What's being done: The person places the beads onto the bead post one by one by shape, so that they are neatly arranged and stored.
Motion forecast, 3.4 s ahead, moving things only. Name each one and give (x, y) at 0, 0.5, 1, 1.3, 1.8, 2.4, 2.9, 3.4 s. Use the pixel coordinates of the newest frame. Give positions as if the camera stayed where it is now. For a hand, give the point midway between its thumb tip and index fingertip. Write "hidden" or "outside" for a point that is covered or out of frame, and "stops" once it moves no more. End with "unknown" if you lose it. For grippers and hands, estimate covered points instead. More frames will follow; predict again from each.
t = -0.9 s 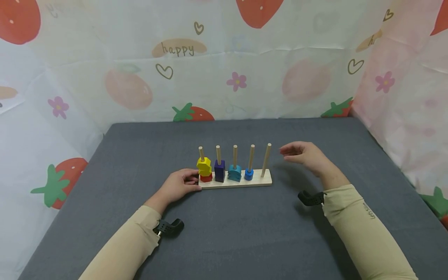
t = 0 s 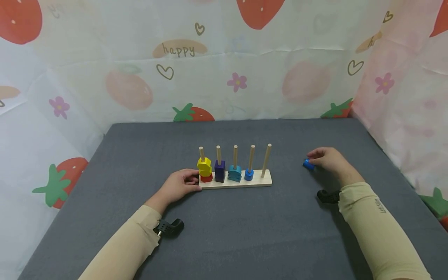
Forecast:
blue cylindrical bead: (309, 164) (307, 166) (308, 163) (300, 150) (281, 132) (256, 140) (253, 147) (252, 157)
right hand: (299, 157) (297, 163) (296, 159) (290, 147) (272, 131) (251, 139) (246, 146) (247, 156)

